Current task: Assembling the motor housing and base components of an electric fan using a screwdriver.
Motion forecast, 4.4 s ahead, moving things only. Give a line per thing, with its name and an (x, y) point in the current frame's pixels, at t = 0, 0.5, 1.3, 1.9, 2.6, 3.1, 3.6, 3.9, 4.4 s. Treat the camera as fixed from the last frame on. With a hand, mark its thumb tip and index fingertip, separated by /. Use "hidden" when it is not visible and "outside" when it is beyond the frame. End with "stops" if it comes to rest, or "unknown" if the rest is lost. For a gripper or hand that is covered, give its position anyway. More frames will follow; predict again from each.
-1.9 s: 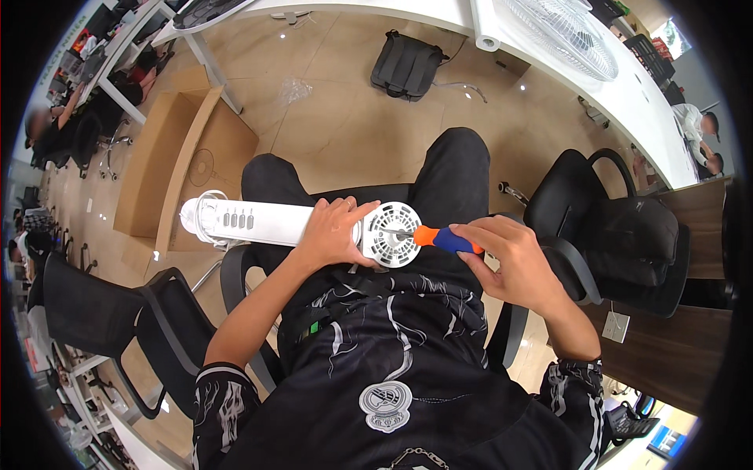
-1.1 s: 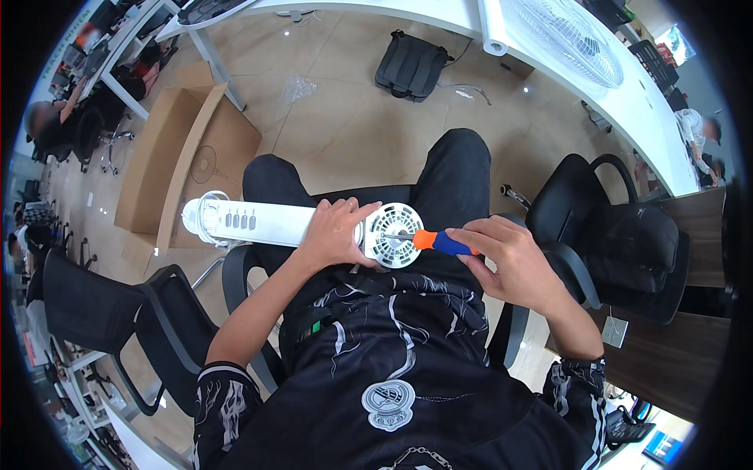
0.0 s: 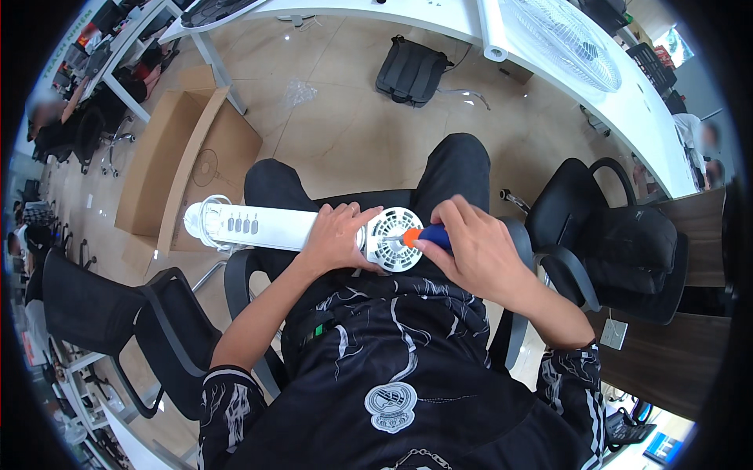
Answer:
orange and blue screwdriver: (418, 237) (416, 234) (421, 234) (422, 235) (415, 234) (466, 186) (457, 162) (442, 170) (421, 182)
right hand: (427, 247)/(446, 219) (424, 235)/(442, 207) (435, 230)/(448, 204) (433, 241)/(444, 212) (419, 242)/(436, 209) (500, 183)/(501, 172) (492, 158)/(470, 169) (476, 164)/(456, 176) (449, 176)/(434, 185)

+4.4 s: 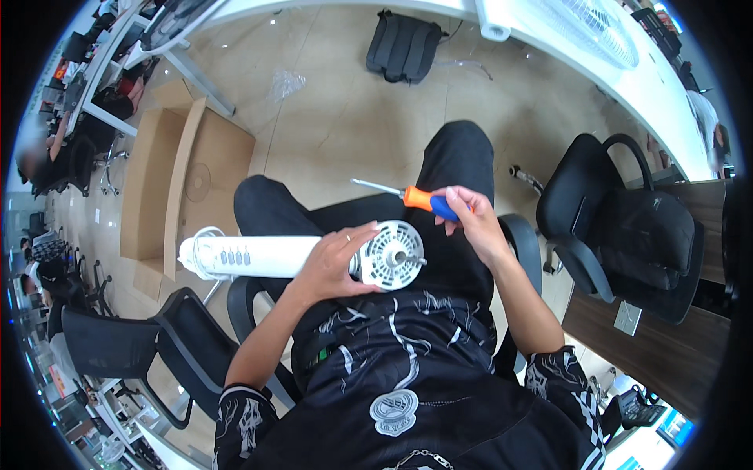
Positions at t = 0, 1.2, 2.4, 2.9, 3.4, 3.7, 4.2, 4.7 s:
white fan motor housing with control column: (301, 256) (292, 253) (312, 257) (312, 257) (316, 261) (316, 261) (297, 254) (294, 249)
orange and blue screwdriver: (415, 197) outside (430, 195) (428, 192) (414, 235) (419, 240) (403, 219) (409, 228)
small metal screw: hidden hidden hidden hidden (388, 237) (386, 234) (351, 218) (353, 211)
left hand: (377, 292)/(378, 234) (349, 226)/(340, 188) (405, 212)/(412, 199) (402, 210)/(408, 205) (385, 240)/(390, 230) (381, 238)/(386, 229) (347, 223)/(346, 213) (349, 216)/(350, 206)
right hand: (447, 191)/(431, 198) outside (406, 201)/(406, 211) (408, 188)/(407, 214) (414, 248)/(409, 236) (410, 250)/(414, 253) (392, 237)/(395, 238) (388, 233)/(387, 218)

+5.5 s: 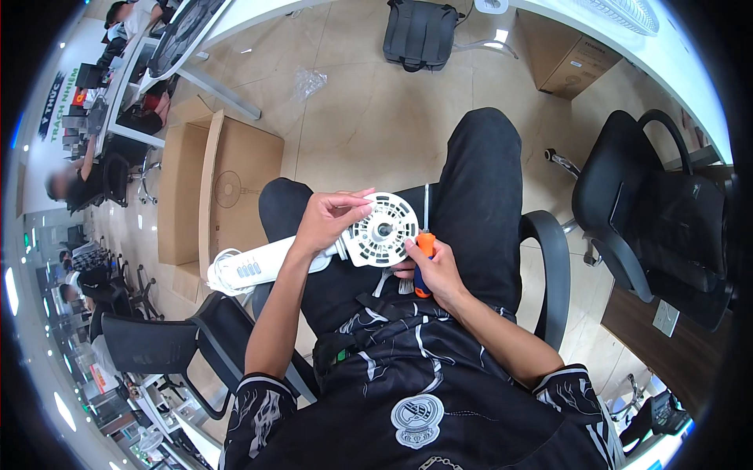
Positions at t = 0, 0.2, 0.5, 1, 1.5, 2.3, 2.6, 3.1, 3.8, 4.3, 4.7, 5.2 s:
orange and blue screwdriver: (426, 241) (425, 229) (424, 229) (429, 228) (426, 227) (425, 222) (422, 225) (423, 220) (401, 201) (407, 205) (407, 205) (413, 205)
left hand: (369, 213)/(373, 204) (369, 212)/(372, 200) (372, 205)/(377, 198) (386, 176)/(386, 183) (396, 188)/(395, 193) (363, 221)/(362, 211) (360, 214)/(356, 208) (358, 208)/(351, 207) (330, 203)/(325, 203) (322, 202)/(316, 205) (324, 205)/(320, 205) (324, 209)/(318, 209)
right hand: (407, 238)/(402, 243) (405, 225)/(403, 232) (406, 224)/(402, 232) (415, 220)/(406, 218) (404, 222)/(410, 231) (408, 234)/(407, 229) (403, 244)/(404, 223) (394, 250)/(404, 205) (392, 252)/(391, 173) (393, 248)/(395, 180) (394, 251)/(396, 182) (388, 253)/(395, 211)

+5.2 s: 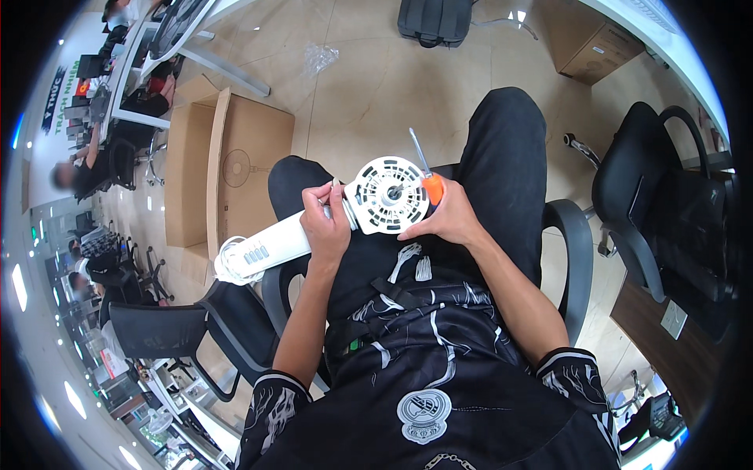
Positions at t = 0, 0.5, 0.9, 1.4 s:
left hand: (336, 188)/(329, 188) (344, 184)/(337, 185) (342, 182)/(337, 185) (379, 158)/(376, 164)
right hand: (404, 236)/(412, 191) (417, 187)/(416, 196) (418, 189)/(417, 203) (413, 198)/(408, 192)

